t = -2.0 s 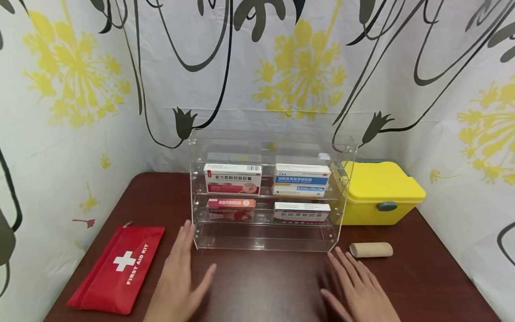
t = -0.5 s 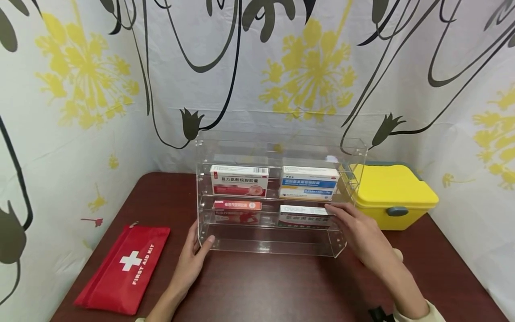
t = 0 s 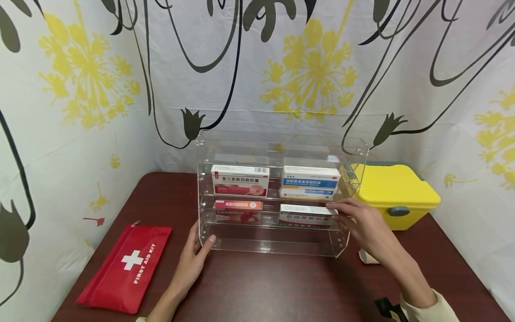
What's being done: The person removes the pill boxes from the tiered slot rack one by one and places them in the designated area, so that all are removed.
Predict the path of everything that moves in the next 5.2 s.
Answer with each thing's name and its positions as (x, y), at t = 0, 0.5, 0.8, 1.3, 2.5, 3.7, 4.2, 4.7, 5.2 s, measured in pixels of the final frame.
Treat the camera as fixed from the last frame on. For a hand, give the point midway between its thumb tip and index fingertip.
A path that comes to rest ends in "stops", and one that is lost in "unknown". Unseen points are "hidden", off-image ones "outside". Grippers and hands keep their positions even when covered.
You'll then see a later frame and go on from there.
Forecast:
white, green and pink pill box: (307, 216) (308, 215) (308, 214) (318, 196) (320, 244) (313, 279) stops
right hand: (337, 213) (339, 210) (338, 209) (355, 196) (354, 232) (339, 263) (340, 263) (335, 264) (333, 264)

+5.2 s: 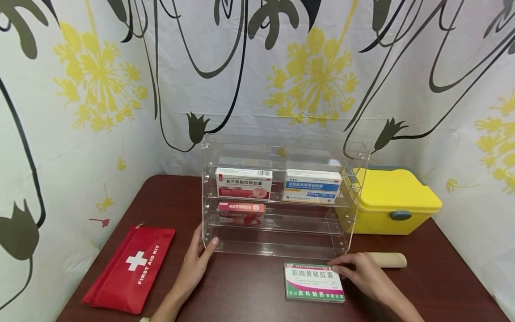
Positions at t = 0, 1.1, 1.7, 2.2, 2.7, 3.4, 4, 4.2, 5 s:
small red-orange pill box: (241, 214) (241, 214) (241, 214) (241, 214) (241, 214) (242, 213) (246, 212) (247, 208) (246, 202)
right hand: (335, 267) (336, 256) (278, 216) (265, 211) (264, 211) (264, 210) (268, 208) (269, 204) (273, 199)

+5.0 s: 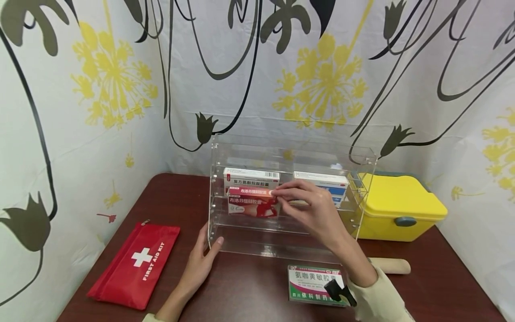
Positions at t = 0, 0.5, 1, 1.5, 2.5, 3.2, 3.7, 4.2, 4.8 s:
small red-orange pill box: (253, 202) (248, 237) (253, 266) (251, 277) stops
right hand: (281, 200) (274, 223) (278, 250) (275, 262) (274, 261) (273, 261) (272, 262) (287, 259) (353, 216)

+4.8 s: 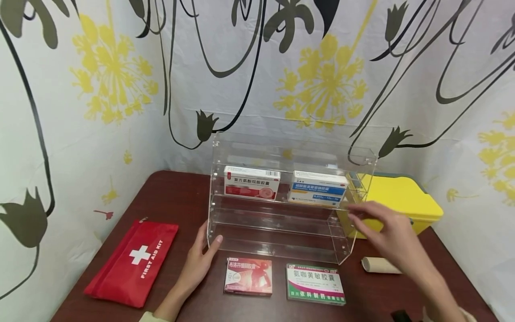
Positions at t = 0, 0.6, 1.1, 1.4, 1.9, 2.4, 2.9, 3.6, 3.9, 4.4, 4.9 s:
blue and white pill box: (318, 189) (318, 189) (319, 190) (318, 190) (318, 190) (318, 190) (331, 160) (331, 173) (327, 193) (319, 262) (321, 308)
right hand: (353, 215) (351, 181) (347, 186) (348, 186) (348, 187) (348, 185) (367, 159) (369, 166) (363, 186) (349, 246) (350, 289)

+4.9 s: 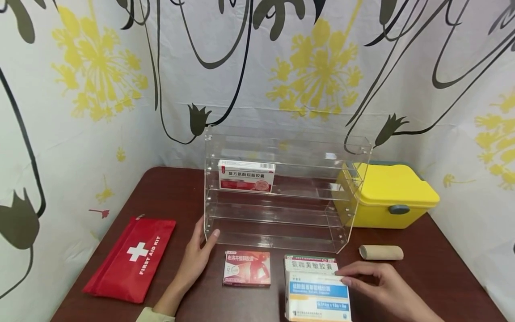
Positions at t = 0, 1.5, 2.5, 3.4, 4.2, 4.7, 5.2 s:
blue and white pill box: (319, 298) (321, 314) (320, 314) (318, 311) stops
right hand: (347, 278) (349, 303) (348, 300) (328, 229) (285, 168) (276, 171) (276, 171)

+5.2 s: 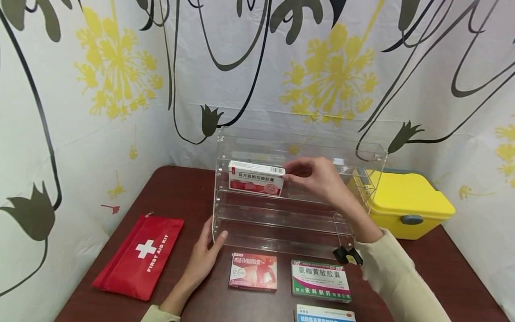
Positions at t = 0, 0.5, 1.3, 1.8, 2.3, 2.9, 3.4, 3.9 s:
white and red pill box: (257, 179) (257, 178) (264, 165) (265, 212) (264, 243) (257, 307) (258, 314) (256, 315)
right hand: (288, 174) (287, 173) (302, 162) (304, 208) (301, 238) (292, 288) (289, 294) (286, 299)

